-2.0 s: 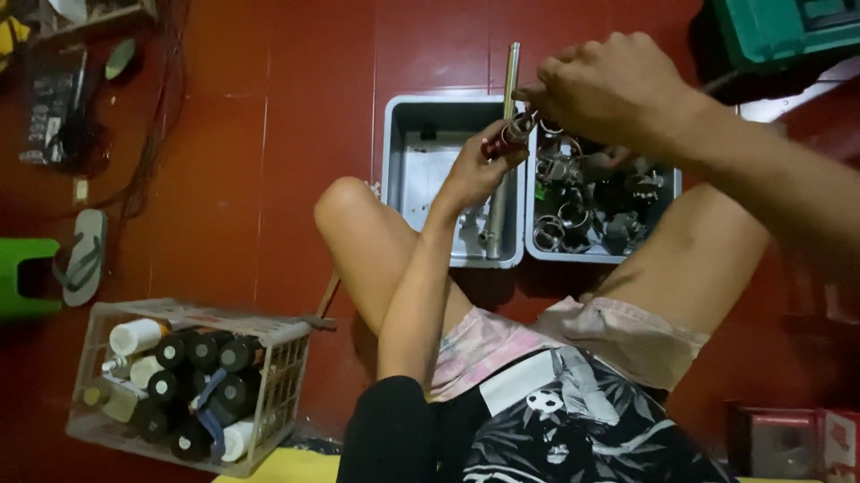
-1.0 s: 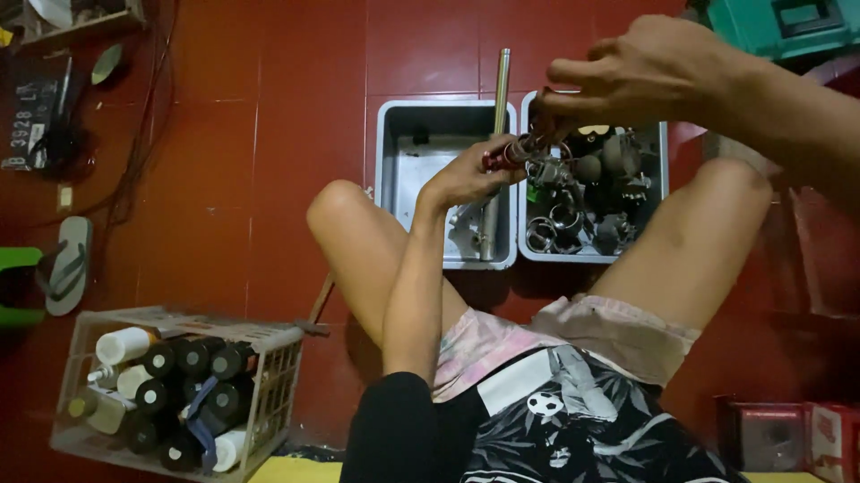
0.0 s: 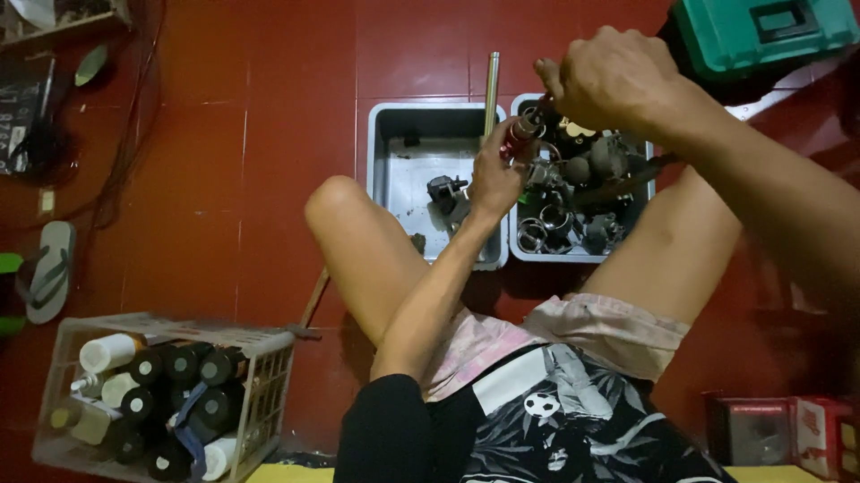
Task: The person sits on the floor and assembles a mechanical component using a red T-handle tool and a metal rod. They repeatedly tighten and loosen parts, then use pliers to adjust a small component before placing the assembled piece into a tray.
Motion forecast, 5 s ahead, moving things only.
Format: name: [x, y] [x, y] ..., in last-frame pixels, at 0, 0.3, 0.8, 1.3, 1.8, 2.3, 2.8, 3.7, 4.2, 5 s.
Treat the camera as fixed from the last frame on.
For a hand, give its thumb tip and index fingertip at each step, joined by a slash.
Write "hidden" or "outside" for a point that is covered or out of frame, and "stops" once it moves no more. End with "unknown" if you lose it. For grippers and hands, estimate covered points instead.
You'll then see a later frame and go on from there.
red T-handle clamp tool: [519, 136] [518, 130] [501, 113] [494, 93] [482, 149] [476, 148] [484, 146] [506, 137] [489, 151] [496, 140]
metal fork tube: [492, 174] [493, 171] [486, 162] [468, 178] [476, 184] [476, 184] [479, 186] [500, 160] [490, 187] [487, 164]
pliers with red and black handles: [621, 185] [615, 181] [563, 166] [568, 130] [563, 136] [559, 142] [550, 156] [559, 193] [656, 52] [580, 180]
left hand: [533, 150]/[520, 116] [534, 139]/[518, 114] [517, 121]/[500, 103] [487, 130]/[488, 114] [466, 171]/[461, 162] [467, 165]/[463, 157] [464, 119]/[485, 122] [526, 131]/[508, 109] [522, 167]/[507, 161] [517, 136]/[504, 128]
right hand: [535, 58]/[591, 108] [527, 55]/[583, 100] [503, 26]/[541, 80] [515, 76]/[499, 28] [508, 119]/[524, 104] [495, 114]/[519, 100] [490, 127]/[512, 116] [498, 90]/[546, 113] [543, 115]/[509, 109] [503, 104]/[535, 108]

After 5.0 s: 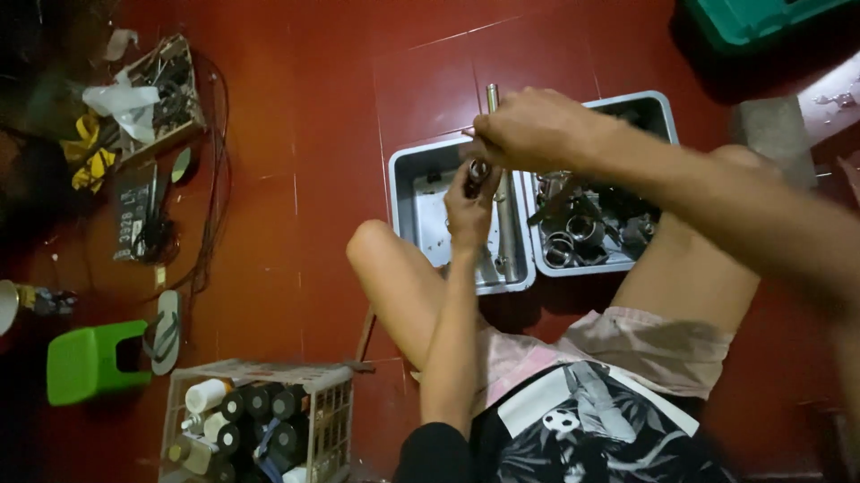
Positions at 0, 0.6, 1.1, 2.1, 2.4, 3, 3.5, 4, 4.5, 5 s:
red T-handle clamp tool: [474, 178] [477, 196] [483, 186] [481, 190] [491, 194] [491, 196] [486, 180] [480, 178] [479, 171] [472, 169]
metal fork tube: [477, 199] [485, 221] [485, 203] [487, 221] [493, 218] [491, 219] [485, 215] [481, 216] [477, 212] [475, 208]
pliers with red and black handles: [554, 204] [592, 61] [546, 224] [578, 67] [572, 116] [559, 216] [574, 196] [546, 195] [523, 194] [509, 196]
left hand: [498, 170]/[489, 162] [503, 202]/[502, 188] [501, 182]/[484, 161] [510, 201]/[511, 192] [524, 198]/[514, 197] [512, 208]/[517, 186] [509, 196]/[508, 175] [505, 193]/[502, 176] [499, 187]/[496, 174] [493, 176]/[489, 169]
right hand: [463, 151]/[500, 146] [503, 169]/[503, 147] [480, 159]/[509, 165] [486, 194]/[526, 150] [497, 173]/[549, 169] [504, 196]/[507, 188] [516, 171]/[531, 169] [493, 171]/[496, 153] [502, 134]/[515, 145] [487, 149]/[465, 116]

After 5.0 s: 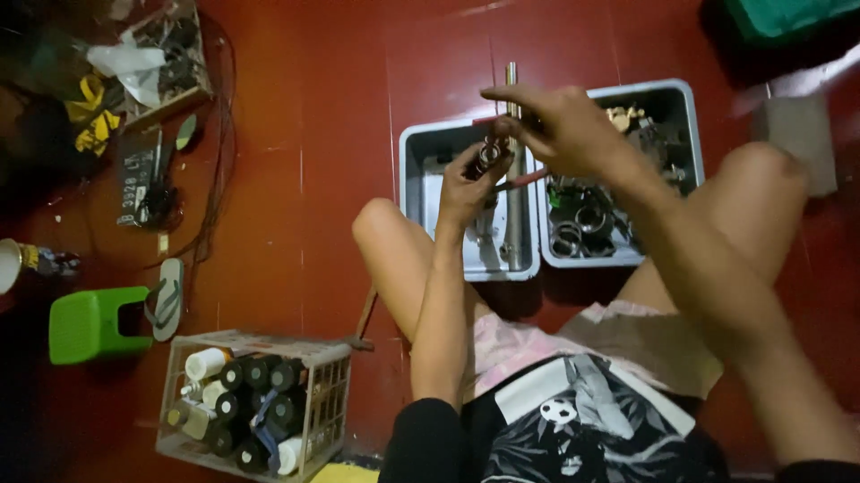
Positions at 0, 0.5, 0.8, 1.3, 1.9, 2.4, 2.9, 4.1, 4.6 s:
pliers with red and black handles: [524, 180] [520, 189] [528, 178] [522, 207] [512, 180] [509, 190] [526, 181] [504, 205] [505, 197]
left hand: [508, 158]/[504, 151] [519, 169]/[509, 154] [510, 170]/[506, 157] [449, 148]/[488, 141] [430, 149]/[480, 144] [439, 154]/[489, 149] [444, 154]/[497, 157] [451, 147]/[492, 155] [457, 151]/[498, 154]
right hand: [505, 129]/[484, 93] [497, 124]/[480, 130] [506, 124]/[510, 97] [488, 147]/[495, 89] [503, 113]/[501, 112] [473, 163]/[484, 145] [508, 123]/[493, 117] [480, 150]/[482, 137] [490, 144]/[485, 137]

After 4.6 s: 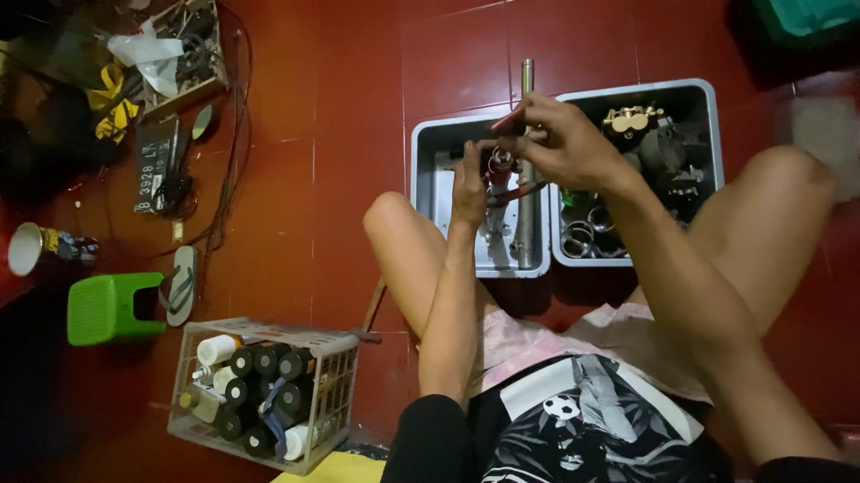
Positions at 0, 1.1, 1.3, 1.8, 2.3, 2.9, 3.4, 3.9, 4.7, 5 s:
red T-handle clamp tool: [500, 153] [499, 157] [499, 158] [499, 151] [498, 151] [420, 162] [410, 182] [468, 147] [472, 144] [460, 163]
metal fork tube: [497, 192] [498, 195] [497, 195] [496, 196] [497, 197] [454, 189] [452, 199] [481, 183] [476, 170] [470, 182]
pliers with red and black handles: [516, 193] [519, 185] [519, 190] [519, 186] [519, 183] [547, 162] [506, 193] hidden hidden hidden
left hand: [469, 146]/[510, 149] [466, 145]/[506, 145] [468, 143]/[510, 147] [467, 147]/[513, 149] [466, 141]/[502, 147] [393, 161]/[406, 142] [396, 186]/[410, 167] [439, 148]/[464, 137] [444, 163]/[461, 187] [451, 170]/[447, 192]
right hand: [502, 139]/[498, 132] [500, 138]/[499, 129] [492, 146]/[498, 128] [497, 137]/[500, 139] [496, 137]/[496, 120] [574, 114]/[565, 127] [502, 159]/[500, 180] [481, 178]/[466, 154] [468, 139]/[471, 167] [475, 149]/[466, 176]

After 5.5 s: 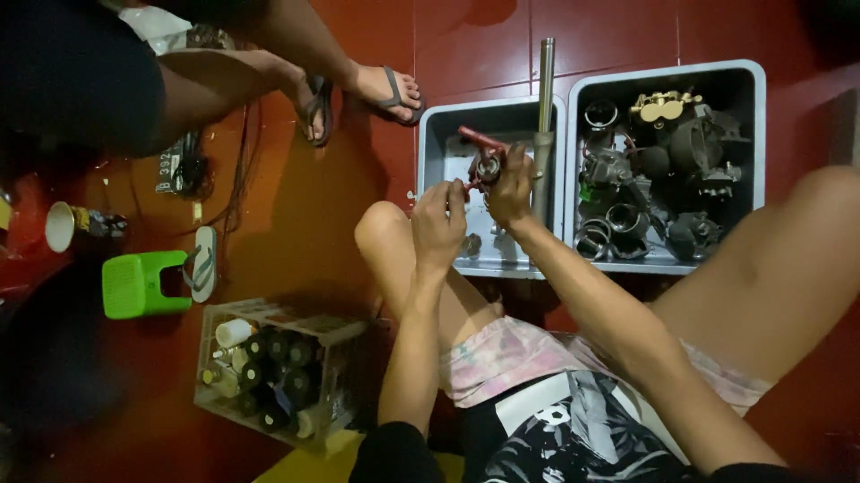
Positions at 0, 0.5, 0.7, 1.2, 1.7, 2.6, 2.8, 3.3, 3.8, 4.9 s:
red T-handle clamp tool: [484, 161] [483, 160] [487, 157] [489, 160] [492, 151] [489, 164] [477, 170] [574, 84] [645, 156] [483, 172]
metal fork tube: [493, 185] [492, 185] [494, 184] [495, 185] [497, 180] [497, 185] [486, 192] [472, 197] [466, 194] [461, 227]
left hand: [456, 184]/[460, 201] [474, 202]/[462, 181] [472, 187]/[467, 198] [463, 181]/[481, 216] [480, 202]/[470, 183] [445, 176]/[469, 201] [503, 226]/[494, 207] [478, 176]/[470, 182] [451, 159]/[441, 178] [451, 200]/[459, 228]
right hand: [509, 146]/[471, 175] [513, 142]/[475, 179] [516, 140]/[473, 175] [519, 145]/[478, 182] [519, 136]/[484, 170] [524, 141]/[481, 171] [515, 147]/[467, 171] [630, 24]/[578, 41] [663, 126]/[656, 132] [510, 192]/[508, 191]

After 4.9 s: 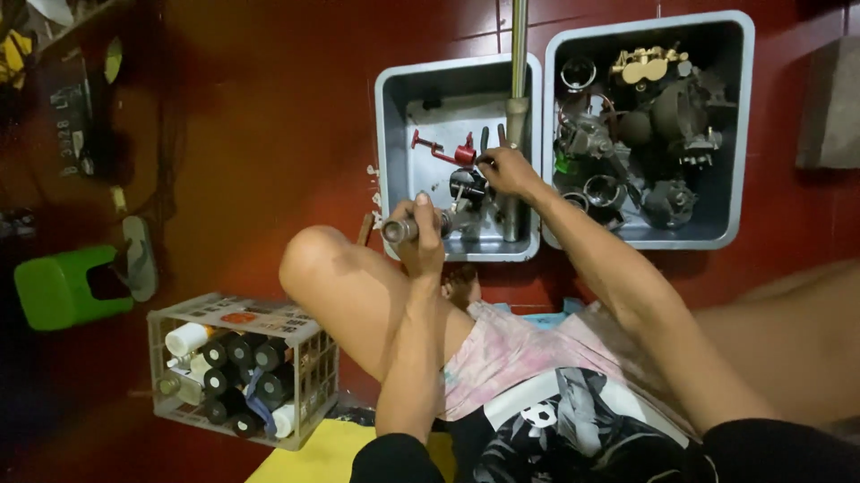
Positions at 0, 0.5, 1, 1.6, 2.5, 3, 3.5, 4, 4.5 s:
metal fork tube: [433, 224] [425, 211] [431, 210] [422, 196] [429, 164] [421, 144] [415, 160] [428, 131] [425, 124]
metal fork tube: [516, 115] [516, 115] [516, 111] [501, 183] [517, 123] [522, 154] [513, 185] [524, 189] [539, 165]
left hand: [419, 194]/[430, 225] [414, 179]/[414, 210] [429, 181]/[428, 211] [409, 154]/[409, 174] [441, 141]/[440, 144] [430, 107]/[416, 102] [412, 124]/[406, 131] [428, 91]/[411, 98] [398, 69]/[383, 76]
right hand: [479, 165]/[477, 163] [522, 89]/[536, 75] [508, 39]/[524, 26] [477, 152]/[490, 180] [520, 37]/[529, 50] [520, 111]/[526, 126] [508, 142]/[512, 172] [523, 142]/[523, 178] [538, 131]/[535, 158]

